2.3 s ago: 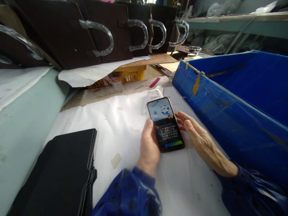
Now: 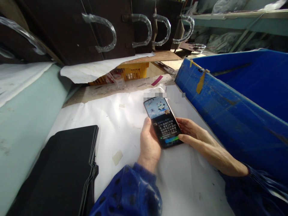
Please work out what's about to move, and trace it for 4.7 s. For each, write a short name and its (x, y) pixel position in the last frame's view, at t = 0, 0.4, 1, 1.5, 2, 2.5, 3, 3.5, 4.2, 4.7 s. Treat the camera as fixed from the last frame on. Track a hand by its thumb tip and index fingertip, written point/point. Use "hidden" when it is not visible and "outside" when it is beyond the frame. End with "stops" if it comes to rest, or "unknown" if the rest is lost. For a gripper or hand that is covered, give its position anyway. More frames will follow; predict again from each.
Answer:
left hand: (148, 116)/(158, 113) (149, 116)/(159, 114) (149, 115)/(158, 114) (149, 116)/(158, 113) (149, 116)/(158, 113) (150, 116)/(160, 114) (149, 115)/(158, 114) (150, 115)/(158, 114) (152, 115)/(165, 114) (154, 115)/(167, 114)
right hand: (176, 133)/(172, 120) (177, 130)/(172, 119) (174, 139)/(169, 122) (174, 136)/(169, 123) (172, 134)/(170, 121) (171, 136)/(170, 119) (177, 129)/(173, 119) (175, 133)/(171, 121) (183, 119)/(175, 117) (184, 119)/(174, 118)

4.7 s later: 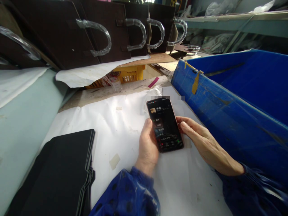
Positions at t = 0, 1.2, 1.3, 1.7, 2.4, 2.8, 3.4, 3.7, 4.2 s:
left hand: (150, 117)/(162, 116) (155, 118)/(162, 117) (155, 117)/(163, 117) (152, 118)/(163, 116) (152, 117)/(167, 115) (152, 117)/(169, 114) (152, 116)/(169, 115) (152, 116)/(170, 114) (152, 116)/(174, 113)
right hand: (178, 121)/(170, 119) (177, 129)/(171, 116) (183, 125)/(178, 111) (186, 122)/(180, 111) (185, 121)/(176, 115) (185, 121)/(175, 116) (188, 121)/(176, 116) stops

